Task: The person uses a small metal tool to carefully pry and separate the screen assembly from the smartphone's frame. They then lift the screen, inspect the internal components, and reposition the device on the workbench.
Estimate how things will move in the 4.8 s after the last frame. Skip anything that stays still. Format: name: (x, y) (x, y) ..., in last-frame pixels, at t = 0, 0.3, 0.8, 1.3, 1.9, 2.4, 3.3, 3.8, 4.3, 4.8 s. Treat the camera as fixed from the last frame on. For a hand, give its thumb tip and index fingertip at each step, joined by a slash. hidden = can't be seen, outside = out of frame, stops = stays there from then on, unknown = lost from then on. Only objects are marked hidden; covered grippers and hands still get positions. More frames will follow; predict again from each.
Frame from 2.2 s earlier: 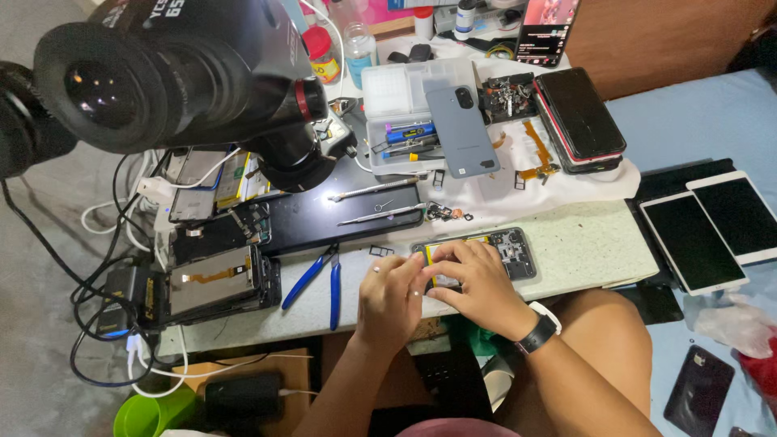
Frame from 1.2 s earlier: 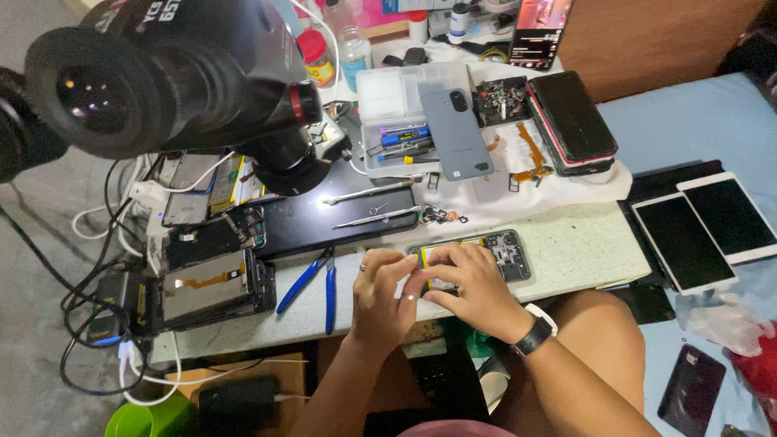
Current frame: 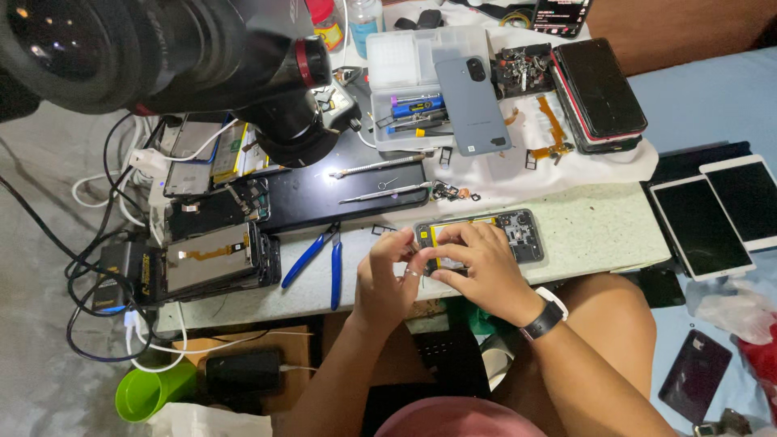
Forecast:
small red-capped metal screwdriver: (412, 249) (405, 246) (398, 238) (407, 237) (398, 234) (401, 242) (424, 253) (431, 256) hidden hidden
left hand: (427, 253)/(404, 232) (420, 248)/(389, 227) (420, 244)/(382, 221) (427, 241)/(389, 218) (417, 238)/(380, 216) (409, 248)/(383, 227) (424, 257)/(410, 241) (430, 260)/(426, 244) (439, 270)/(441, 250) (438, 262)/(434, 244)
right hand: (434, 278)/(431, 254) (435, 279)/(431, 260) (440, 269)/(445, 263) (440, 271)/(449, 263) (444, 278)/(445, 260) (445, 276)/(445, 260) (443, 276)/(453, 268) (443, 276)/(454, 269) (440, 275)/(448, 248) (439, 272)/(444, 257)

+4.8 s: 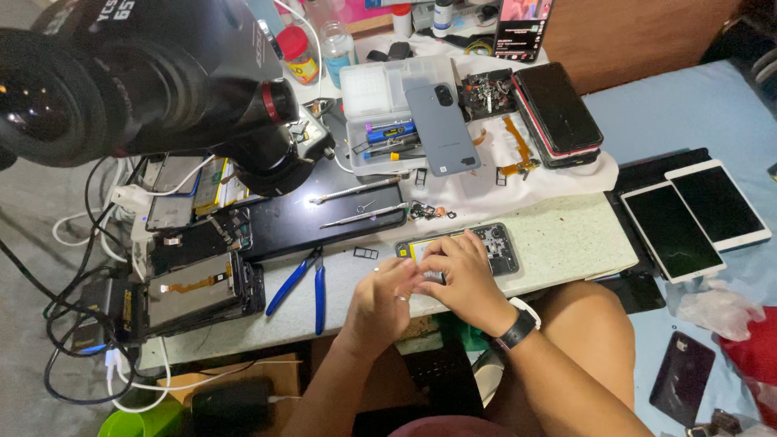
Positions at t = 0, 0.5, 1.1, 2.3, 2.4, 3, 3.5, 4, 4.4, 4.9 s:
small red-capped metal screwdriver: hidden hidden hidden hidden hidden hidden hidden hidden (406, 273) (389, 268)
left hand: (414, 280)/(406, 262) (418, 274)/(405, 259) (415, 279)/(412, 263) (417, 278)/(414, 259) (421, 278)/(406, 263) (423, 280)/(404, 262) (424, 277)/(409, 262) (418, 277)/(406, 263) (420, 280)/(397, 258) (400, 272)/(374, 255)

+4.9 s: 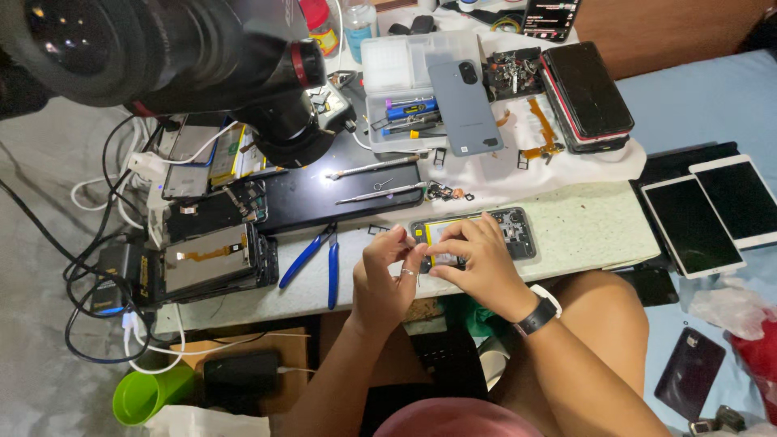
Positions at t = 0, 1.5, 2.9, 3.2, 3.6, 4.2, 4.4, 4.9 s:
opened smartphone with exposed battery: (474, 239) (476, 234) (451, 238) stops
small red-capped metal screwdriver: (409, 244) (414, 233) (448, 207) (456, 203) (459, 202) (463, 200) (467, 198) (476, 193)
left hand: (420, 250)/(395, 230) (425, 240)/(394, 213) (452, 214)/(430, 200) (461, 208)/(446, 194) (463, 207)/(450, 192) (464, 205)/(456, 190) (467, 204)/(463, 188) (472, 204)/(473, 183)
right hand: (433, 273)/(432, 254) (460, 248)/(453, 235) (487, 271)/(506, 189) (486, 272)/(506, 188) (485, 274)/(504, 188) (482, 268)/(503, 188) stops

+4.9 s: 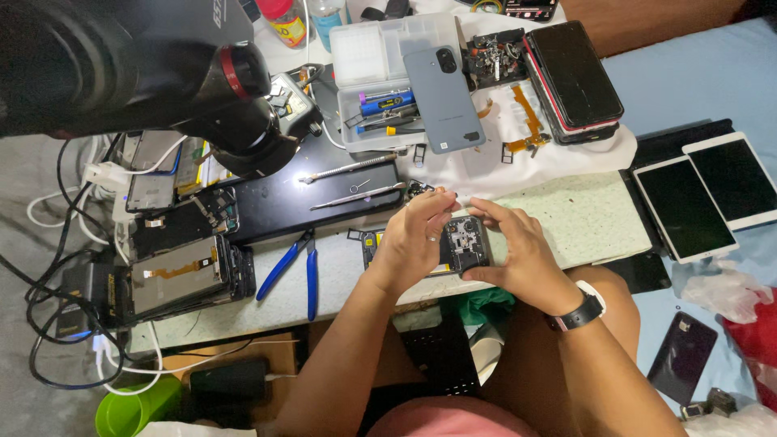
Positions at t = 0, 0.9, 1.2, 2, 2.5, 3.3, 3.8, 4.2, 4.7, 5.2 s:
opened smartphone with exposed battery: (430, 248) (430, 254) (432, 256) (431, 258) (431, 256) (433, 257) (431, 257) (421, 262) stops
small red-capped metal screwdriver: (450, 206) (448, 213) (444, 214) (447, 213) (449, 212) (436, 208) (425, 207) (409, 220) stops
left hand: (447, 216)/(446, 197) (465, 211)/(454, 189) (460, 213)/(449, 192) (455, 224)/(473, 197) (451, 216)/(447, 189) (450, 208)/(428, 184) (439, 207)/(408, 190) (425, 219)/(390, 204) (421, 223)/(383, 208) (422, 224)/(387, 207)
right hand: (468, 279)/(475, 200) (468, 282)/(474, 209) (468, 287)/(472, 214) (457, 242)/(461, 226) (458, 239)/(461, 223) (459, 239)/(459, 223) (452, 232)/(455, 227) (450, 232)/(456, 230) (446, 229)/(453, 225) (447, 229)/(456, 224)

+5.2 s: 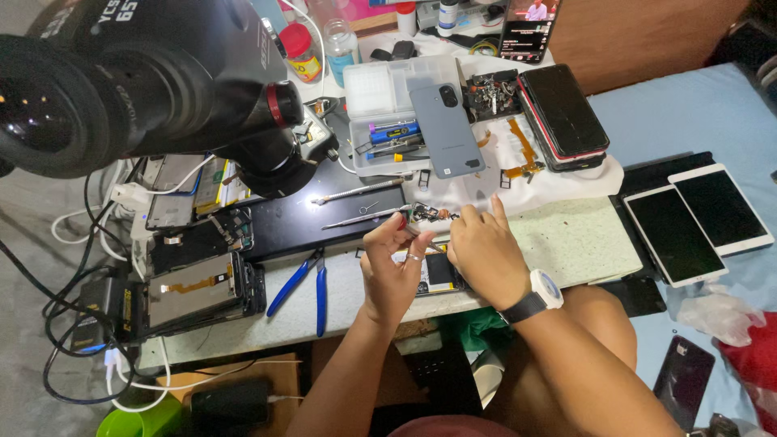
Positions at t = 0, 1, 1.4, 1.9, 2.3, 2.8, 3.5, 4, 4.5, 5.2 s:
opened smartphone with exposed battery: (427, 271) (427, 271) (427, 271) (439, 259) (441, 258) (438, 258) stops
small red-capped metal screwdriver: (414, 229) (406, 223) (434, 219) (460, 221) (466, 216) (475, 218) (415, 250) (444, 257) (458, 258) (460, 260)
left hand: (429, 235)/(398, 218) (414, 228)/(384, 206) (437, 224)/(418, 205) (459, 222)/(453, 201) (463, 221)/(459, 200) (469, 225)/(472, 201) (422, 257)/(393, 234) (446, 266)/(434, 244) (459, 268)/(453, 248) (464, 269)/(457, 249)
right hand: (452, 242)/(461, 237) (456, 244)/(452, 245) (479, 259)/(482, 227) (476, 262)/(482, 219) (477, 261)/(483, 218) (488, 254)/(484, 220) (488, 291)/(474, 225) (487, 292)/(475, 226) (496, 291)/(475, 231) (494, 290)/(475, 234)

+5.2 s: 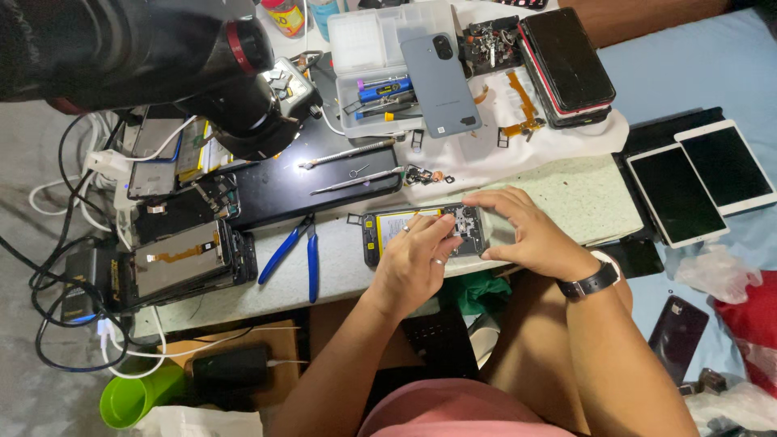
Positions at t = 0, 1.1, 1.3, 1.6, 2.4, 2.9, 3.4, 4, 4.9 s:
small red-capped metal screwdriver: (452, 231) (457, 232) (460, 230) (459, 229) (442, 227) (441, 229) (448, 232) (422, 217) (390, 231)
left hand: (456, 240)/(447, 218) (455, 241)/(454, 224) (456, 244)/(452, 222) (457, 239)/(457, 217) (449, 236)/(442, 214) (455, 235)/(440, 214) (458, 238)/(448, 217) (436, 224)/(407, 203) (405, 237)/(374, 219)
right hand: (488, 260)/(468, 204) (462, 263)/(457, 223) (455, 255)/(453, 220) (454, 251)/(454, 224) (453, 253)/(455, 234) (452, 250)/(455, 232) (453, 251)/(455, 231) (452, 252)/(453, 237) (455, 247)/(452, 238)

